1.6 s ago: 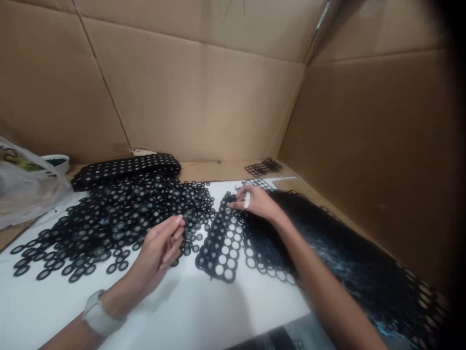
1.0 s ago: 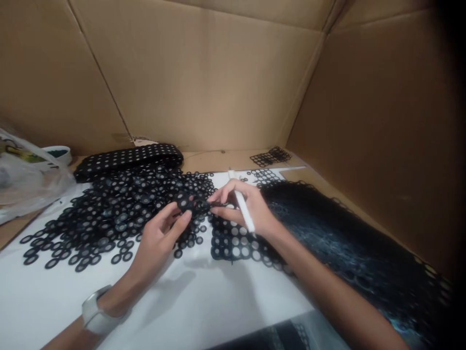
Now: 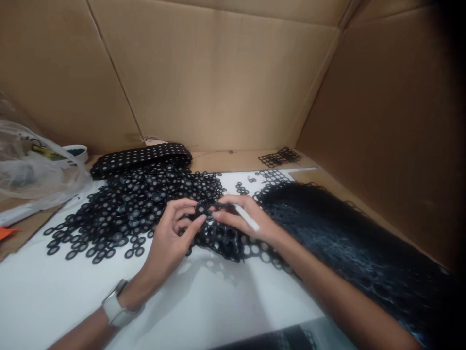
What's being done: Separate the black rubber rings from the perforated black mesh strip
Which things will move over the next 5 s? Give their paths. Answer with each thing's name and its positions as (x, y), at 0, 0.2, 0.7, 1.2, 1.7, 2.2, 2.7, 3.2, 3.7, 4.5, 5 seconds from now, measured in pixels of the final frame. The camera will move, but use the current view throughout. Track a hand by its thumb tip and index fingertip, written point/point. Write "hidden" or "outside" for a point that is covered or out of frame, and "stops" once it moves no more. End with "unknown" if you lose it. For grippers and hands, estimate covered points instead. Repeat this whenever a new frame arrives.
perforated black rubber mesh strip: (222, 233) (221, 234) (218, 235) (219, 237) (220, 237) (223, 234) (217, 201) (244, 257) (214, 248) (218, 235) (217, 241)
white pen-like tool: (246, 217) (245, 220) (235, 223) (234, 224) (234, 222) (238, 217) (261, 203) (276, 220) (233, 213) (233, 219) (224, 222)
left hand: (203, 217)/(194, 203) (204, 218)/(199, 206) (201, 218)/(208, 213) (202, 226)/(210, 220) (203, 223)/(207, 223) (204, 216)/(202, 217) (180, 165)/(175, 160) (182, 176)/(179, 171) (167, 189)/(165, 186) (192, 214)/(200, 204) (192, 222)/(199, 221)
right hand: (212, 215)/(216, 216) (210, 218)/(214, 221) (209, 218)/(208, 224) (209, 221)/(209, 226) (209, 219)/(212, 225) (212, 212)/(214, 219) (233, 196)/(215, 196) (235, 228)/(236, 228) (205, 230)/(206, 218) (199, 226)/(202, 212) (196, 227)/(196, 222)

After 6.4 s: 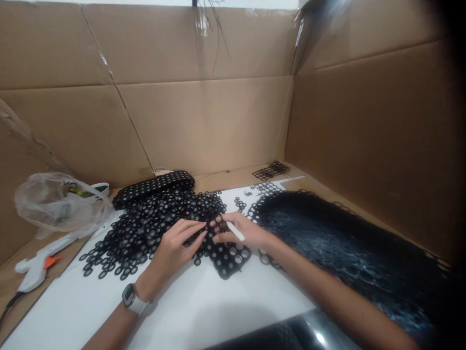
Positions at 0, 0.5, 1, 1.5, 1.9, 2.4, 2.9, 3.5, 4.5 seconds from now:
perforated black rubber mesh strip: (224, 248) (217, 243) (216, 235) (215, 233) (216, 229) (215, 226) (215, 222) (214, 218) (214, 214)
white pen-like tool: (234, 230) (232, 233) (232, 221) (237, 227) (238, 217) (234, 226) (237, 217) (237, 226) (237, 218)
left hand: (202, 234)/(208, 225) (187, 224)/(190, 223) (205, 231)/(211, 220) (190, 221)/(193, 221) (201, 226)/(202, 213) (203, 231)/(209, 229) (189, 219)/(191, 209) (201, 231)/(205, 222) (199, 227)/(202, 214)
right hand: (213, 243)/(210, 232) (210, 231)/(210, 231) (208, 230)/(209, 217) (211, 230)/(211, 219) (213, 222)/(215, 211) (205, 233)/(210, 222) (212, 222)/(218, 213) (207, 230)/(209, 220) (211, 220)/(217, 208)

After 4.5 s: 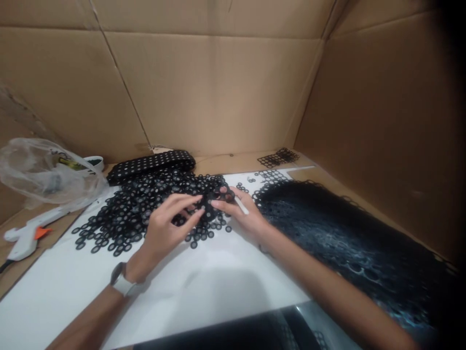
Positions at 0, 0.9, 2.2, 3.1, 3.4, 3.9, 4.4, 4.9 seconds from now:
perforated black rubber mesh strip: (215, 198) (210, 195) (207, 193) (211, 191) (217, 202) (235, 259) (231, 251) (233, 250)
white pen-like tool: (240, 204) (239, 211) (233, 214) (253, 193) (242, 190) (232, 204) (236, 202) (242, 194)
left hand: (198, 210)/(202, 197) (191, 203)/(193, 203) (201, 211)/(202, 207) (171, 189)/(176, 191) (196, 220)/(209, 204) (206, 255)/(229, 247) (196, 211)/(198, 210) (201, 208)/(196, 199)
right hand: (212, 204)/(218, 192) (206, 213)/(214, 200) (206, 215)/(211, 213) (231, 181)/(235, 194) (222, 187)/(230, 197) (222, 207)/(226, 201) (222, 199)/(231, 199) (216, 199)/(222, 189)

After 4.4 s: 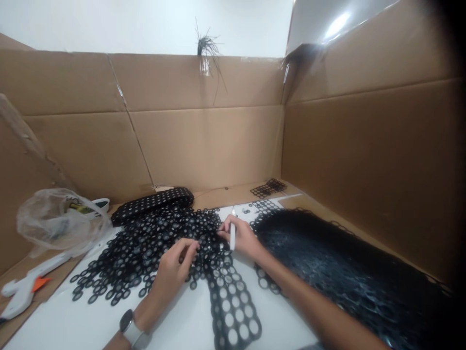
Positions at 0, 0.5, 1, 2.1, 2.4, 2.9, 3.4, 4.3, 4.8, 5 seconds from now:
white pen-like tool: (232, 234) (235, 227) hidden hidden (236, 239) (231, 251) (234, 247) (226, 248) stops
left hand: (195, 246)/(197, 246) (199, 243)/(195, 235) (202, 248)/(203, 237) (170, 228)/(168, 224) (193, 244)/(196, 237) (202, 254)/(204, 249) (179, 233)/(177, 229) (199, 253)/(204, 245) (198, 253)/(201, 251) (197, 251)/(199, 248)
right hand: (219, 233)/(227, 232) (212, 233)/(217, 223) (207, 253)/(209, 254) unknown

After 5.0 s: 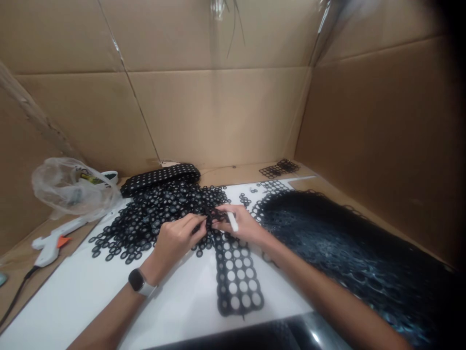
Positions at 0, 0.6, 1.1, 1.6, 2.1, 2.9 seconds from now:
white pen-like tool: (232, 221) (236, 217) (238, 223) (243, 213) (236, 225) (241, 214)
left hand: (203, 225)/(205, 222) (199, 223)/(201, 215) (188, 207)/(187, 207) (197, 217)/(199, 207) (207, 222)/(208, 230) (207, 227)/(212, 215)
right hand: (211, 225)/(209, 217) (214, 223)/(216, 217) (214, 223)/(218, 223) (216, 219)/(217, 208) (213, 228)/(209, 216) (215, 222)/(214, 207)

